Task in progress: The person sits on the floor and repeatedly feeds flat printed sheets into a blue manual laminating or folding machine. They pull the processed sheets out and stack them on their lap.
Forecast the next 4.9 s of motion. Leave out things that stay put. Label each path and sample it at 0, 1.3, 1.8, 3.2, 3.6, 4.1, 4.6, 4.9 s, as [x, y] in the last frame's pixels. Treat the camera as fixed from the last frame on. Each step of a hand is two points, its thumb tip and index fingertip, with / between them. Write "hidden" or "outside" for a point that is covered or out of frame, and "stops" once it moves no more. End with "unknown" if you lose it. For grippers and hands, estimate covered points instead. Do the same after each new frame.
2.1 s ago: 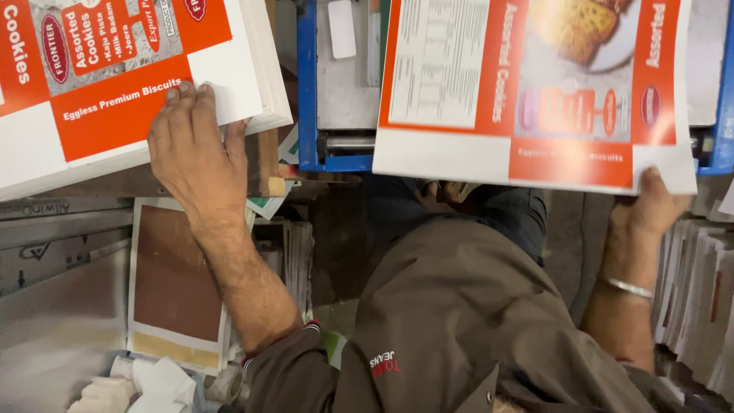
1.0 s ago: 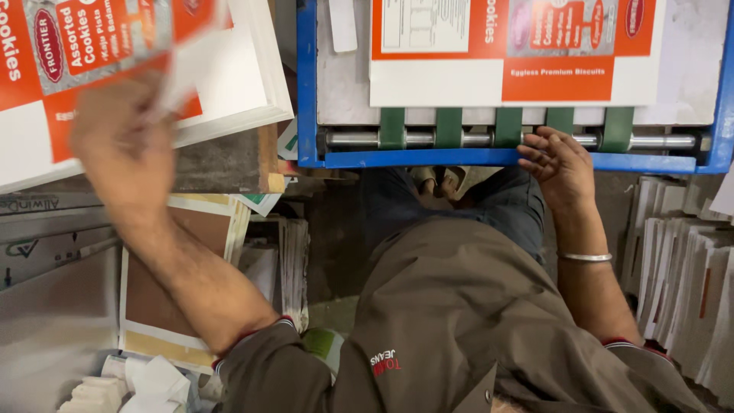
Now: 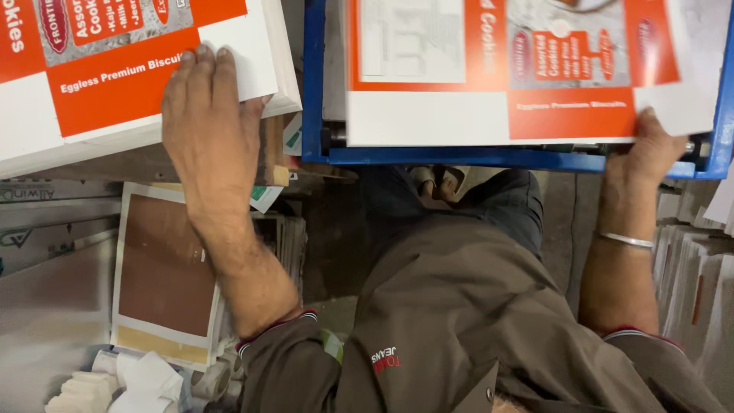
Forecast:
orange and white printed cookie box sheet: [522, 57] [532, 33] [532, 33] hidden hidden hidden hidden hidden
orange and white printed cookie box sheet: [120, 57] [120, 67] [229, 95] [531, 96] [527, 68] [516, 46] hidden hidden
orange and white printed cookie box sheet: hidden hidden hidden [120, 62] [120, 53] [66, 48] [320, 98] [480, 81]
left hand: [263, 100]/[222, 59] [242, 104]/[224, 75] [368, 111]/[361, 62] [234, 93]/[216, 75] [249, 90]/[223, 74] [144, 75]/[133, 49] [445, 187]/[428, 118] [289, 119]/[235, 61]
right hand: [646, 109]/[672, 84] [573, 132]/[556, 128] [499, 127]/[471, 104] [637, 172]/[658, 148] [606, 116]/[606, 105] [548, 127]/[532, 120] [520, 115]/[515, 83] [632, 106]/[656, 77]

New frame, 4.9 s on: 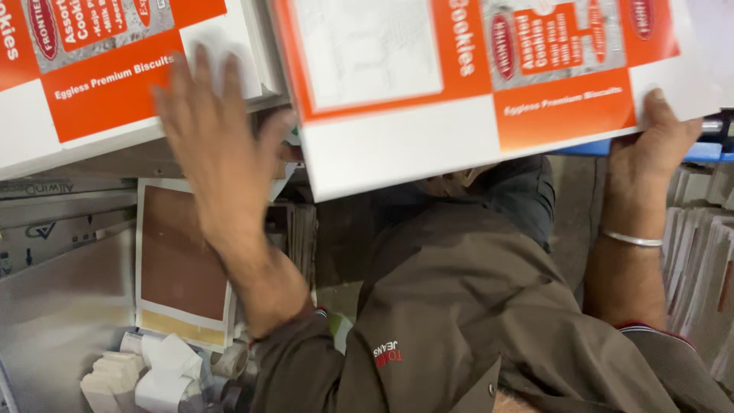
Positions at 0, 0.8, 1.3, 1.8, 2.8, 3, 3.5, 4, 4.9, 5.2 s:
orange and white printed cookie box sheet: [487, 75] [544, 71] [540, 41] [540, 41] hidden hidden hidden hidden hidden hidden
orange and white printed cookie box sheet: [103, 63] [127, 40] [125, 45] [115, 77] [533, 99] [524, 104] [525, 69] [531, 22] hidden hidden
orange and white printed cookie box sheet: hidden hidden hidden hidden [83, 56] [68, 35] outside outside [467, 68] [562, 47]
left hand: [292, 120]/[236, 65] [239, 80]/[209, 66] [250, 79]/[224, 59] [239, 97]/[226, 50] [221, 73]/[190, 39] [212, 69]/[186, 34] [206, 68]/[184, 37] [201, 81]/[178, 47] [337, 119]/[282, 53] [234, 67]/[205, 31]
right hand: [654, 92]/[680, 61] [663, 145]/[687, 114] [601, 109]/[586, 104] [540, 130]/[521, 115] [633, 160]/[661, 130] [633, 165]/[654, 136] [644, 90]/[635, 75] [535, 108]/[526, 98] [649, 75]/[673, 37] [692, 109]/[723, 81]

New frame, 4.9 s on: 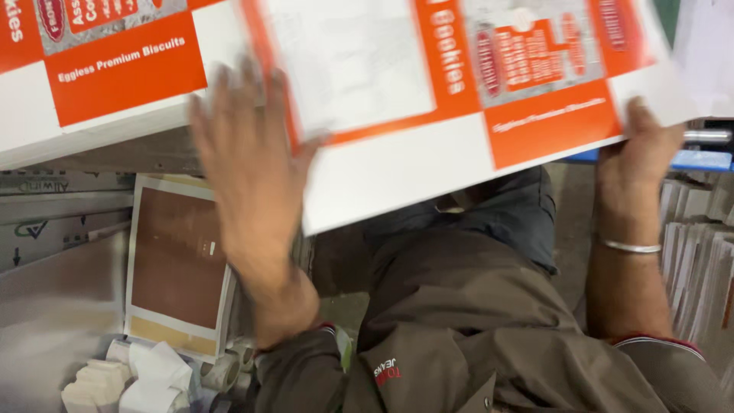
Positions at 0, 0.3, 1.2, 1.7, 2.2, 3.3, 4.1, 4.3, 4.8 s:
orange and white printed cookie box sheet: [459, 86] [553, 66] [540, 61] [533, 32] hidden hidden hidden hidden hidden
orange and white printed cookie box sheet: [103, 57] [103, 57] [126, 49] [117, 65] [396, 86] [542, 82] [531, 39] [531, 39] hidden
orange and white printed cookie box sheet: hidden hidden hidden hidden [81, 54] [132, 40] [121, 52] [261, 74] [475, 80]
left hand: [327, 140]/[273, 76] [226, 87]/[198, 54] [232, 103]/[216, 73] [233, 105]/[219, 65] [374, 161]/[341, 102] [218, 98]/[214, 75] [235, 91]/[212, 51] [421, 139]/[416, 90] [299, 117]/[251, 59]
right hand: [636, 99]/[658, 62] [679, 131]/[709, 104] [612, 113]/[604, 108] [509, 136]/[489, 121] [591, 90]/[603, 58] [657, 145]/[673, 126] [532, 131]/[514, 116] [490, 141]/[470, 105] [653, 96]/[672, 66]

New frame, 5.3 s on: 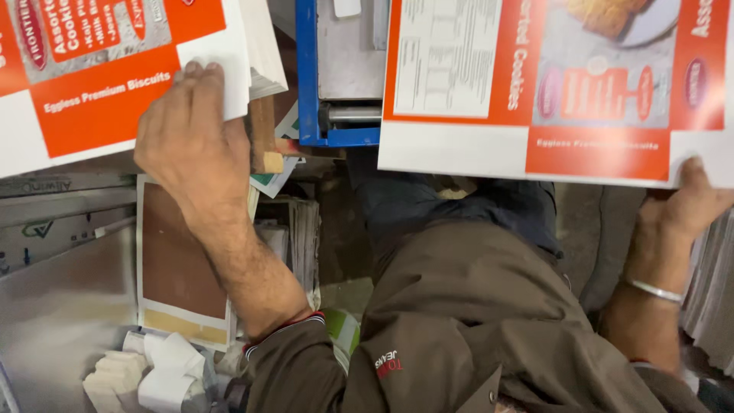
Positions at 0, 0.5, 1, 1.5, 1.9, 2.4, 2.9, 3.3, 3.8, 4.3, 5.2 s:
orange and white printed cookie box sheet: [556, 80] [554, 76] [566, 37] [566, 37] hidden hidden hidden hidden hidden hidden hidden
orange and white printed cookie box sheet: [109, 67] [116, 71] [116, 64] [203, 98] [366, 105] [557, 70] [548, 86] [545, 55] [542, 31] hidden hidden
orange and white printed cookie box sheet: hidden hidden hidden hidden [53, 85] [106, 64] [117, 56] [114, 59] [78, 72] [343, 101] [551, 99]
orange and white printed cookie box sheet: hidden hidden hidden hidden hidden hidden hidden hidden hidden [40, 81] [115, 54]
left hand: [211, 109]/[212, 76] [213, 110]/[208, 91] [240, 129]/[211, 84] [347, 143]/[339, 96] [402, 183]/[375, 121] [208, 111]/[201, 66] [203, 104]/[202, 83] [223, 103]/[216, 75] [184, 108]/[162, 62] [433, 185]/[409, 121] [198, 115]/[198, 84]
right hand: [691, 157]/[712, 127] [699, 139]/[705, 111] [604, 113]/[595, 110] [522, 144]/[497, 115] [587, 100]/[595, 61] [702, 126]/[704, 103] [680, 161]/[704, 128] [657, 86]/[649, 79] [563, 119]/[544, 108] [555, 110]/[550, 73] [666, 180]/[693, 151]

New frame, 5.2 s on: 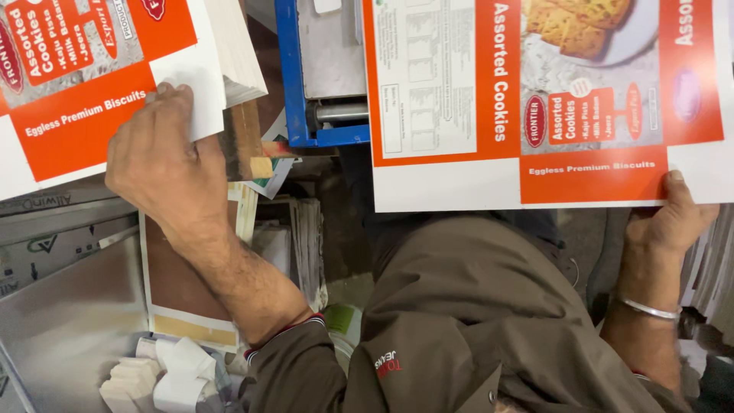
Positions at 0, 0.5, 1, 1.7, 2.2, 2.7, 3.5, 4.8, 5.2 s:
orange and white printed cookie box sheet: [548, 92] [543, 50] [536, 24] hidden hidden hidden hidden hidden hidden
orange and white printed cookie box sheet: [97, 75] [96, 86] [65, 98] [433, 90] [549, 75] [544, 71] [539, 29] hidden hidden
orange and white printed cookie box sheet: hidden hidden hidden [78, 92] [92, 86] [101, 85] [104, 101] [539, 90] [540, 80]
left hand: [187, 129]/[185, 98] [221, 126]/[200, 95] [167, 126]/[146, 79] [333, 167]/[290, 114] [193, 128]/[185, 84] [201, 127]/[193, 99] [230, 135]/[211, 96] [193, 128]/[190, 93] [197, 133]/[194, 100]
right hand: [670, 171]/[697, 140] [662, 78]/[663, 64] [558, 114]/[539, 102] [639, 80]/[660, 39] [678, 149]/[707, 115] [682, 125]/[701, 96] [542, 126]/[521, 109] [664, 167]/[692, 135] [686, 129]/[701, 99]

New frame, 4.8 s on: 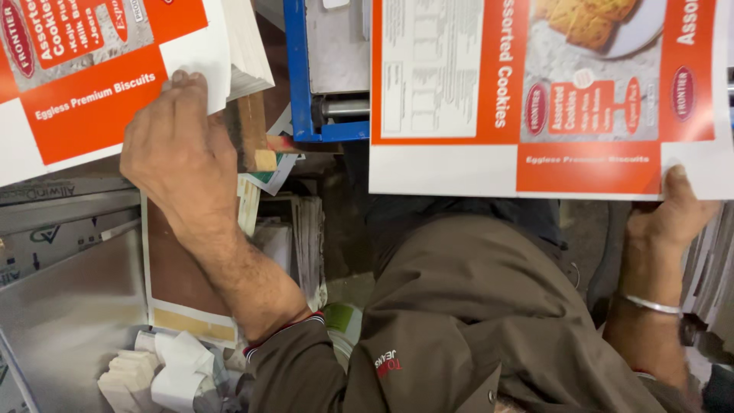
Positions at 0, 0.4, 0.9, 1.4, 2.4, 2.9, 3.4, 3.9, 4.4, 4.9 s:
orange and white printed cookie box sheet: [550, 86] [552, 74] [574, 41] [574, 41] hidden hidden hidden hidden hidden hidden
orange and white printed cookie box sheet: [101, 69] [104, 71] [98, 74] [254, 103] [562, 74] [551, 64] [547, 30] [547, 30] hidden hidden
orange and white printed cookie box sheet: hidden hidden hidden outside [95, 69] [102, 73] [61, 84] [291, 117] [520, 68] [553, 84]
orange and white printed cookie box sheet: hidden hidden hidden hidden hidden hidden hidden [5, 111] [5, 111] [102, 77]
left hand: [200, 120]/[197, 86] [203, 126]/[201, 93] [208, 120]/[189, 89] [419, 154]/[417, 122] [206, 110]/[200, 83] [207, 122]/[205, 95] [157, 115]/[141, 82] [469, 175]/[463, 128] [269, 124]/[223, 85] [213, 106]/[205, 94]
right hand: [673, 169]/[703, 137] [696, 130]/[712, 100] [621, 90]/[604, 83] [512, 148]/[485, 115] [690, 151]/[713, 120] [689, 121]/[712, 91] [608, 91]/[590, 84] [504, 141]/[484, 102] [690, 88]/[708, 57] [679, 167]/[709, 133]

